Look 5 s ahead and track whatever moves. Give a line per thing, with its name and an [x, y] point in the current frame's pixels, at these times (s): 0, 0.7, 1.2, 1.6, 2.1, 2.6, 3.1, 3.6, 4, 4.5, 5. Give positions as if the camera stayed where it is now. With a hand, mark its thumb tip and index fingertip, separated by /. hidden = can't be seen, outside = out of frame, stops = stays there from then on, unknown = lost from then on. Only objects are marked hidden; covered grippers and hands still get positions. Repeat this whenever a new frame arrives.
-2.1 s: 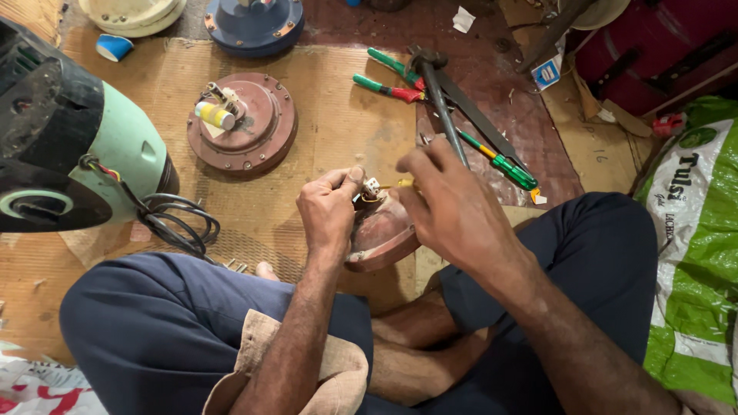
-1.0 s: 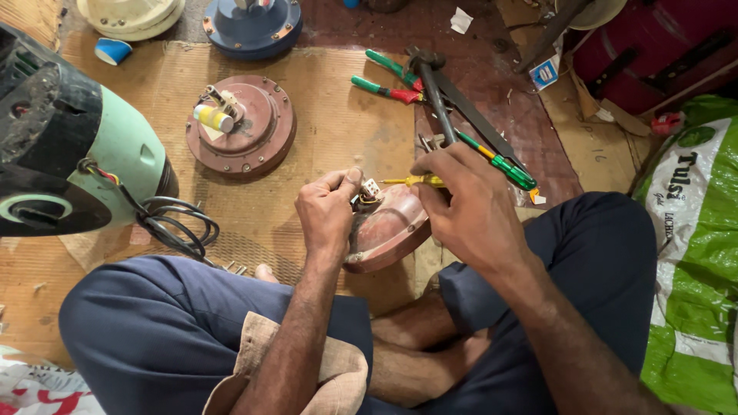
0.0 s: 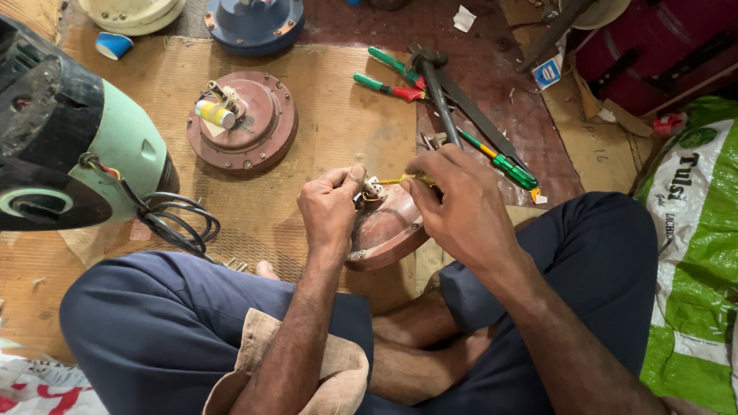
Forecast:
yellow tester screwdriver: [415, 179] [406, 178] [397, 184] [413, 181] [410, 179] [399, 177] [411, 177] [410, 177] [399, 181] stops
right hand: [407, 184]/[413, 167] [407, 181]/[409, 169] [411, 189]/[393, 177] [408, 192]/[408, 168] [402, 185]/[411, 173] [402, 186]/[403, 171] [402, 182]/[414, 162] [404, 184]/[415, 169] [404, 187]/[403, 176] [401, 180]/[415, 169] [406, 175]/[413, 166]

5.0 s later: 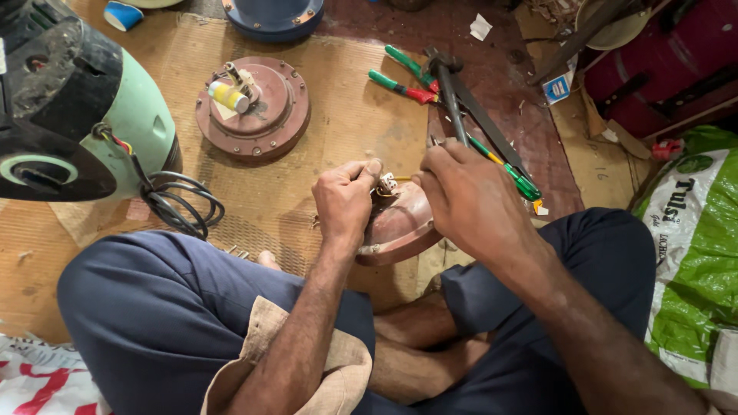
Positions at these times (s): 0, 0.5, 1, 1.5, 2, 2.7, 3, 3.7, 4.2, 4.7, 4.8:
yellow tester screwdriver: [411, 179] [411, 176] [412, 179] [415, 177] [449, 178] [428, 182] [427, 182] [427, 182] [432, 179] [443, 170] [455, 158]
right hand: [420, 176]/[427, 168] [419, 177]/[421, 162] [422, 187]/[412, 172] [415, 186]/[415, 170] [447, 185]/[448, 163] [427, 190]/[428, 173] [425, 190]/[427, 171] [425, 188]/[426, 171] [417, 184]/[426, 167] [430, 171]/[435, 161] [456, 159]/[463, 147]

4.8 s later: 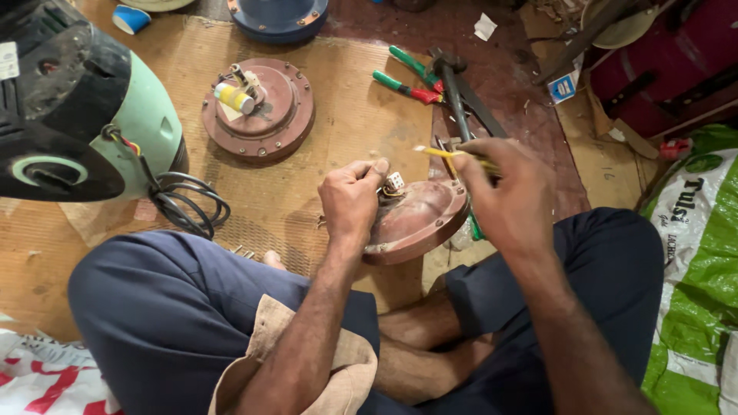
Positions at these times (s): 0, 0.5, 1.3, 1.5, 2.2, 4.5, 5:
domed pinkish-brown fan motor with white connector: [415, 219] [409, 220] [394, 206] [393, 205] [394, 204] hidden hidden
left hand: [382, 160]/[378, 160] [389, 155]/[386, 165] [385, 149]/[376, 163] [385, 150]/[374, 166] [386, 148]/[374, 163] outside unknown

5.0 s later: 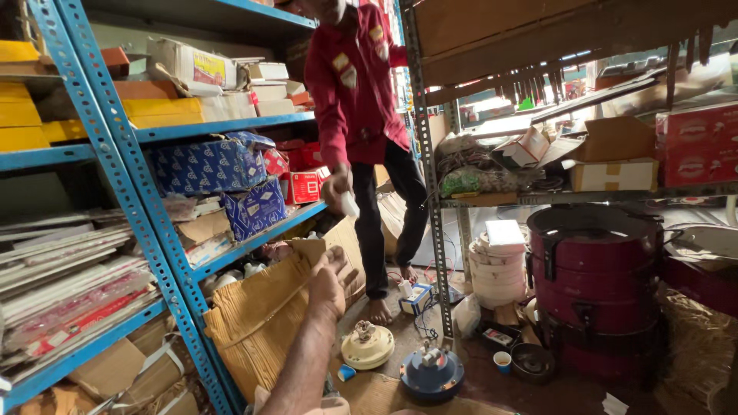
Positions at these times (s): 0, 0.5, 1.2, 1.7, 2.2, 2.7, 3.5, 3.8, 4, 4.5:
white cylindrical capacitor with wires: [349, 206] [380, 333] outside outside outside outside hidden hidden hidden outside
left hand: [342, 249]/[342, 239] [384, 346]/[379, 318] outside outside outside outside outside outside outside outside

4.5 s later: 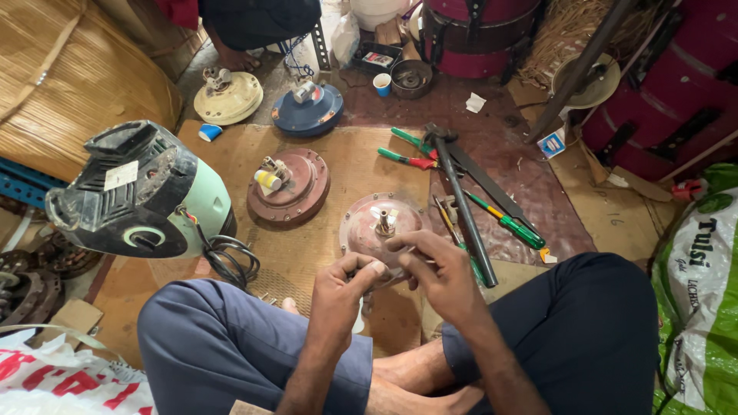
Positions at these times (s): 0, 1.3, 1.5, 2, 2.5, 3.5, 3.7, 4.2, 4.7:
white cylindrical capacitor with wires: [359, 320] [352, 314] [355, 314] [357, 314] [357, 314] [364, 329] [357, 311] [322, 263] [322, 261]
hammer with dark metal handle: [461, 204] [461, 204] [461, 204] [461, 204] [461, 204] [461, 204] [461, 204] [448, 173] [478, 187]
left hand: [377, 266]/[381, 270] [368, 261]/[370, 265] [369, 262]/[372, 265] [367, 260]/[370, 264] [368, 260]/[372, 263] [392, 281]/[396, 280] [375, 264]/[379, 261] [330, 220]/[333, 216] [328, 218]/[331, 212]
right hand: [405, 256]/[396, 250] [395, 278]/[403, 272] [402, 273]/[409, 288] [396, 270]/[395, 259] [401, 275]/[403, 281] [408, 270]/[409, 276] [446, 232]/[445, 233] [460, 186]/[471, 183] [490, 187]/[510, 186]

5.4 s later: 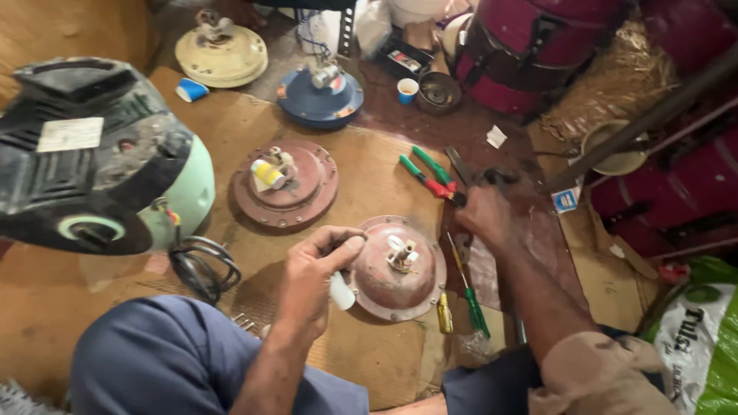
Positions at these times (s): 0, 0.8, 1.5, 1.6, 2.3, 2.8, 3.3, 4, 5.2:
white cylindrical capacitor with wires: [341, 292] [359, 306] [394, 341] [390, 342] [389, 339] [386, 338] hidden hidden hidden
pliers with green and red handles: [435, 179] [497, 350] [448, 343] [434, 351] [515, 389] [501, 358] [450, 368] [451, 363] [460, 364]
left hand: [356, 244]/[362, 237] [379, 251]/[388, 244] [406, 267]/[420, 269] [400, 267]/[416, 267] [415, 282]/[425, 276] [414, 284]/[420, 281] [424, 293]/[421, 287] [428, 294]/[424, 290] [429, 297]/[425, 294]
right hand: [462, 211]/[470, 202] [500, 300]/[479, 295] [425, 368]/[441, 318] [430, 371]/[440, 321] [505, 408]/[472, 360] [466, 378]/[487, 352] [454, 379]/[421, 373] [450, 381]/[423, 367] [436, 383]/[443, 386]

